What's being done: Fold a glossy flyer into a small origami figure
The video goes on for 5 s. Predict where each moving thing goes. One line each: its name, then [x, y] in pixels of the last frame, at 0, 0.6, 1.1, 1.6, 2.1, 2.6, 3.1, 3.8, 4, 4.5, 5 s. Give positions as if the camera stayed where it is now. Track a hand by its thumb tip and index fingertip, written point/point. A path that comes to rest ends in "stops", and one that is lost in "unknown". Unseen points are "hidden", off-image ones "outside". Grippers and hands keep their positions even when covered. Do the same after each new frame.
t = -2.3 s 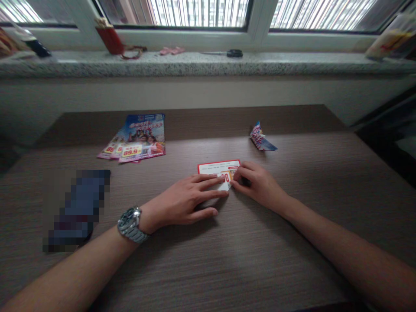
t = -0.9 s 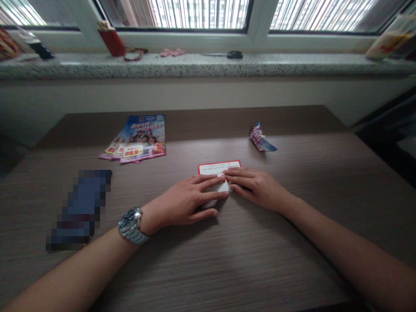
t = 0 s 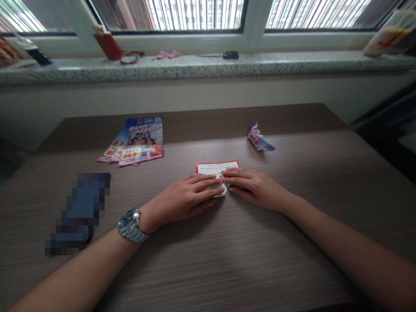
left hand: [211, 202]/[226, 192] [209, 198]/[220, 194] [210, 195]/[212, 193] [212, 187]/[208, 183] [213, 186]/[208, 183] [210, 199]/[219, 189] [213, 205]/[222, 186] [215, 207]/[225, 186] [215, 207]/[225, 187] [215, 206]/[224, 185] [215, 203]/[225, 184]
right hand: [234, 190]/[220, 182] [233, 194]/[220, 187] [234, 202]/[221, 194] [232, 206]/[220, 198] [232, 207]/[216, 197] [236, 200]/[221, 192] [234, 196]/[221, 180] stops

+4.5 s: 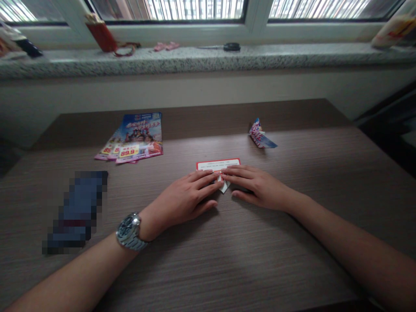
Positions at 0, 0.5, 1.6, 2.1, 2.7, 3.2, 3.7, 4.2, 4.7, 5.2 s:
left hand: [215, 204]/[225, 184] [215, 201]/[226, 183] [215, 203]/[226, 184] [213, 203]/[224, 184] [214, 213]/[229, 197] [215, 214]/[228, 195] [217, 209]/[227, 190] stops

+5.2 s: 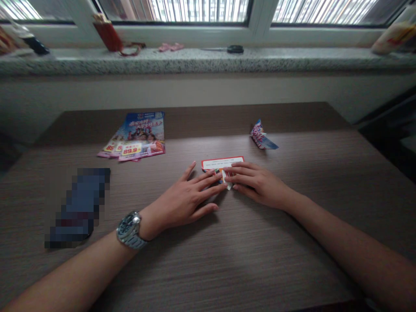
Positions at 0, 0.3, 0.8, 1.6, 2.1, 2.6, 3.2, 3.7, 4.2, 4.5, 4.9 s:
left hand: [216, 207]/[229, 187] [217, 208]/[228, 187] [218, 206]/[228, 186] [203, 182]/[210, 172] [203, 181]/[208, 169] [220, 204]/[229, 184] [222, 208]/[232, 189] [223, 210]/[233, 190] stops
right hand: [236, 188]/[225, 183] [231, 185]/[222, 175] [228, 187]/[223, 175] [228, 187]/[224, 175] [229, 187]/[223, 174] [231, 185]/[223, 174] [233, 183]/[226, 173] [237, 177]/[238, 178] [238, 176]/[239, 177] [245, 165]/[246, 166] [248, 163]/[249, 165]

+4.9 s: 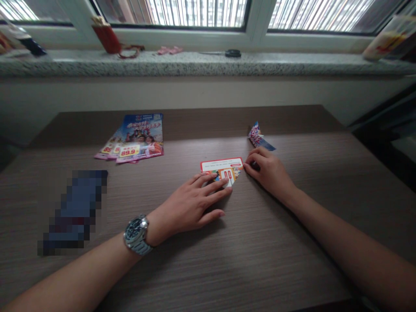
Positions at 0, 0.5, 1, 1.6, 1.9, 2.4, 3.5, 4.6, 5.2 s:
partly folded glossy flyer with red border: [222, 171] [216, 170] [216, 170] [211, 174] [213, 176] [220, 184] stops
left hand: [223, 214]/[232, 190] [222, 211]/[230, 187] [219, 205]/[226, 182] [219, 201]/[223, 180] [218, 201]/[226, 181] [220, 208]/[230, 185] stops
right hand: [246, 164]/[247, 167] [237, 176]/[231, 170] [233, 184]/[225, 176] [233, 186]/[222, 178] [234, 186]/[223, 177] [235, 184]/[225, 177] [234, 172]/[236, 173] [235, 197]/[238, 197] [237, 186]/[237, 186]

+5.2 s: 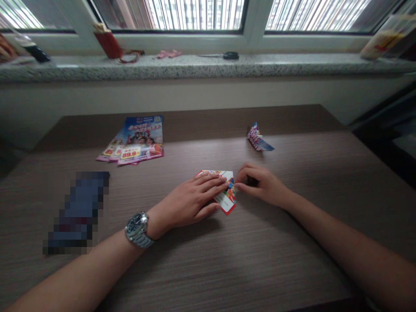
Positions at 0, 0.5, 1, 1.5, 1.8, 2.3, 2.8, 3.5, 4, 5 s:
partly folded glossy flyer with red border: [220, 186] [220, 186] [219, 187] [214, 185] [211, 179] [214, 173] [216, 174] [216, 174] [217, 173] [221, 175]
left hand: [220, 209]/[232, 186] [221, 208]/[232, 186] [220, 209]/[232, 186] [218, 210]/[228, 189] [219, 206]/[229, 185] [218, 205]/[225, 185] [221, 210]/[230, 191] [220, 211]/[230, 192] [220, 211]/[231, 192] [215, 178]/[218, 163]
right hand: [237, 186]/[236, 186] [238, 184]/[228, 176] [241, 188]/[230, 186] [238, 187]/[226, 179] [237, 187]/[227, 181] [234, 187]/[229, 185] [231, 184]/[234, 186] [233, 164]/[235, 166] [234, 163]/[235, 165] [228, 176]/[224, 166]

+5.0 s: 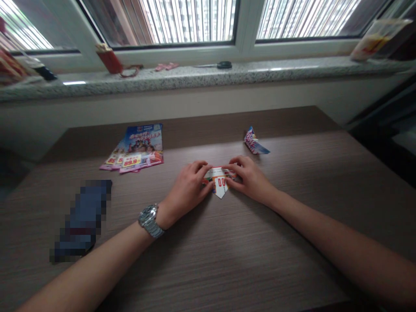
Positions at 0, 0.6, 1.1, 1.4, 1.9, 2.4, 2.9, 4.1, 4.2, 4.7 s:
left hand: [213, 182]/[216, 168] [212, 182]/[212, 167] [212, 183]/[212, 166] [212, 183]/[213, 167] [212, 185]/[212, 174] [214, 185]/[215, 178] [214, 192]/[222, 183] [216, 195]/[224, 183] [215, 195]/[224, 181] [215, 201]/[225, 185]
right hand: [226, 180]/[222, 170] [226, 179]/[222, 167] [226, 179]/[223, 168] [226, 179]/[223, 168] [226, 179]/[222, 170] [225, 185]/[219, 180] [228, 189]/[219, 183] [230, 187]/[220, 179] [229, 189]/[220, 181] [230, 191]/[221, 186]

